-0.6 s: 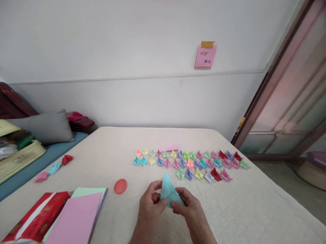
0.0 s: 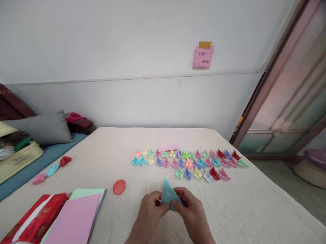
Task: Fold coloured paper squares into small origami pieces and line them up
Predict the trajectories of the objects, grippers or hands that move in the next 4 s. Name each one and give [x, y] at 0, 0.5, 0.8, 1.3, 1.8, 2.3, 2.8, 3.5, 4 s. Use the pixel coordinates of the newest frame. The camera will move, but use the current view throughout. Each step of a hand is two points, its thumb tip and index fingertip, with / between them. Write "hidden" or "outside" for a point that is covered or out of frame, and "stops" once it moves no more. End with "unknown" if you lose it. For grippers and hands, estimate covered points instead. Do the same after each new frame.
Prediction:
light blue folded origami paper: [169, 195] [170, 192] [168, 193] [168, 195] [168, 196] [168, 191] [167, 200] [168, 212] [167, 213]
left hand: [169, 206]/[169, 206] [163, 199]/[166, 199] [164, 198]/[167, 197] [166, 198]/[168, 198] [164, 199]/[168, 196] [161, 194]/[164, 186] [158, 189]/[167, 191] [162, 205]/[172, 202] [162, 207]/[167, 216]
right hand: [173, 201]/[172, 193] [178, 199]/[178, 194] [179, 200]/[177, 194] [178, 201]/[175, 195] [176, 202]/[173, 196] [176, 198]/[171, 197] [174, 203]/[165, 198] [170, 207]/[164, 210] [172, 207]/[167, 217]

